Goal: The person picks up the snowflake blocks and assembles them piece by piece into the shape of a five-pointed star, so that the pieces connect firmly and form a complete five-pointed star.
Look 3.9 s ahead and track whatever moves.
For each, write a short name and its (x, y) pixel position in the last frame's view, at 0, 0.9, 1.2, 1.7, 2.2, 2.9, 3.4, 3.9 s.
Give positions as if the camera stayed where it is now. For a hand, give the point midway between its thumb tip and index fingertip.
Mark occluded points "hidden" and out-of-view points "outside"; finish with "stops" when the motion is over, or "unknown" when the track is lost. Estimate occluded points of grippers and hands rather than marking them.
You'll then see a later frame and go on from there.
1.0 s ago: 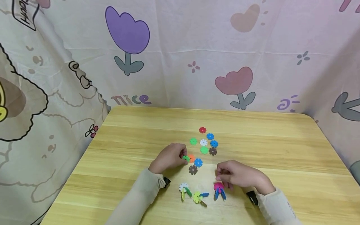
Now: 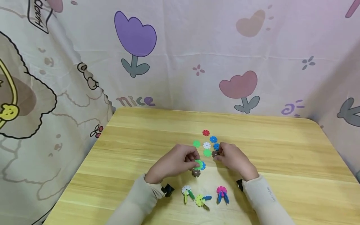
green snowflake block: (199, 165) (198, 165) (198, 164) (198, 163) (200, 155) (200, 158) stops
brown snowflake block: (215, 154) (215, 159) (214, 159) (215, 158) (208, 151) stops
left hand: (195, 166) (196, 166) (196, 165) (195, 164) (196, 154) (198, 155) (200, 157) (202, 154)
right hand: (214, 158) (214, 162) (212, 161) (212, 161) (207, 156) stops

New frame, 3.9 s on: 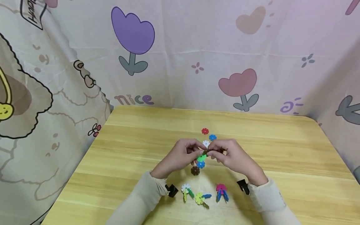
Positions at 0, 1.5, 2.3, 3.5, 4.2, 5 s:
green snowflake block: (201, 158) (200, 156) (200, 157) (204, 149) (204, 151) (205, 157)
brown snowflake block: (206, 152) (200, 150) (200, 150) (200, 145) (202, 146) (207, 153)
blue snowflake block: hidden (216, 143) (210, 146) (209, 144) (208, 145) (210, 159)
left hand: (202, 153) (195, 152) (196, 149) (197, 144) (198, 145) (205, 152)
right hand: (205, 156) (213, 145) (208, 152) (207, 151) (212, 150) (207, 156)

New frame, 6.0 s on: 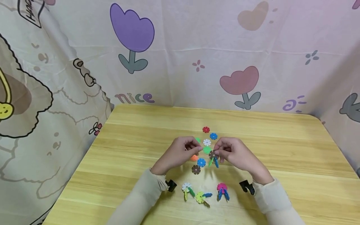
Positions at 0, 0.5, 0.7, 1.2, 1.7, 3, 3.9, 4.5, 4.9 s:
green snowflake block: (210, 162) (220, 170) (222, 176) (224, 176) (224, 176) (230, 177) stops
brown snowflake block: (213, 155) (222, 164) (223, 169) (224, 170) (226, 170) hidden hidden (227, 171) (227, 171)
blue snowflake block: (216, 162) (224, 168) (226, 172) (228, 174) (228, 175) (234, 174) stops
orange snowflake block: (195, 157) (195, 157) (195, 157) (195, 156) (194, 155) (196, 156) (196, 156) (203, 151) (203, 151)
blue snowflake block: (201, 162) (201, 162) (201, 162) (201, 162) (201, 162) (201, 162) (203, 165) (211, 149) (212, 148)
left hand: (199, 151) (189, 154) (190, 157) (191, 157) (192, 157) (194, 155) (194, 155) (199, 150) (200, 152)
right hand: (213, 154) (221, 161) (222, 165) (222, 166) (223, 165) (207, 164) (201, 165) (210, 155) (211, 151)

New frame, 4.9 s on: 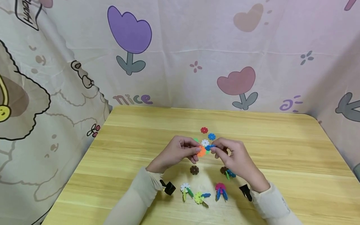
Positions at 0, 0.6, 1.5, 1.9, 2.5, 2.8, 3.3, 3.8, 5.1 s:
blue snowflake block: (209, 148) (210, 150) (210, 149) (209, 143) (200, 139) (201, 139) (204, 140) stops
blue snowflake block: (212, 136) (212, 136) (212, 136) (212, 136) (211, 136) (213, 140) (218, 137) (213, 143) (210, 143)
left hand: (198, 152) (199, 152) (201, 151) (199, 149) (194, 146) (194, 146) (196, 146) (198, 146) (195, 144)
right hand: (208, 151) (208, 154) (208, 154) (219, 145) (208, 137) (210, 142) (215, 143) (209, 149) (207, 148)

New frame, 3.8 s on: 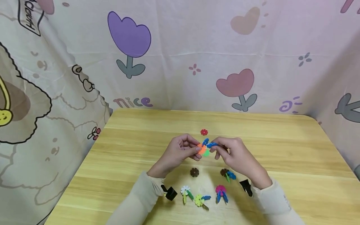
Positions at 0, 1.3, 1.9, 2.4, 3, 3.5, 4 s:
orange snowflake block: (202, 149) (200, 148) (201, 150) (201, 151) (200, 150) (198, 153) (193, 151)
blue snowflake block: (212, 145) (208, 144) (208, 147) (208, 146) (207, 146) (206, 148) (199, 149)

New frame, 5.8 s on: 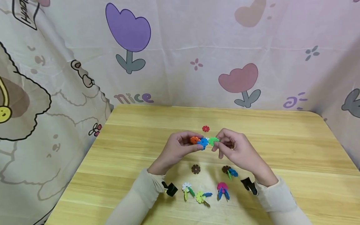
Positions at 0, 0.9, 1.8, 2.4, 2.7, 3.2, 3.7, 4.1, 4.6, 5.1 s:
green snowflake block: (229, 174) (229, 174) (229, 174) (229, 174) (229, 174) (230, 176) (225, 166) (223, 149) (210, 139) (207, 140)
brown snowflake block: (226, 169) (226, 169) (226, 169) (226, 169) (226, 169) (225, 169) (223, 163) (220, 144) (214, 134) (213, 136)
blue snowflake block: (233, 173) (233, 173) (233, 173) (233, 173) (233, 173) (229, 169) (228, 163) (226, 149) (214, 139) (214, 140)
orange snowflake block: (195, 140) (195, 140) (199, 145) (191, 145) (188, 145) (187, 143) stops
blue snowflake block: (202, 147) (202, 148) (204, 149) (197, 148) (195, 146) (193, 145) stops
blue snowflake block: (203, 142) (203, 143) (204, 144) (199, 145) (197, 145) (195, 144) stops
green snowflake block: (214, 141) (211, 141) (212, 141) (206, 144) (204, 143) (203, 143) (200, 140) (202, 144) stops
right hand: (213, 146) (210, 146) (211, 146) (207, 148) (220, 146) (224, 174) (222, 169) (217, 152) (207, 140) (208, 141)

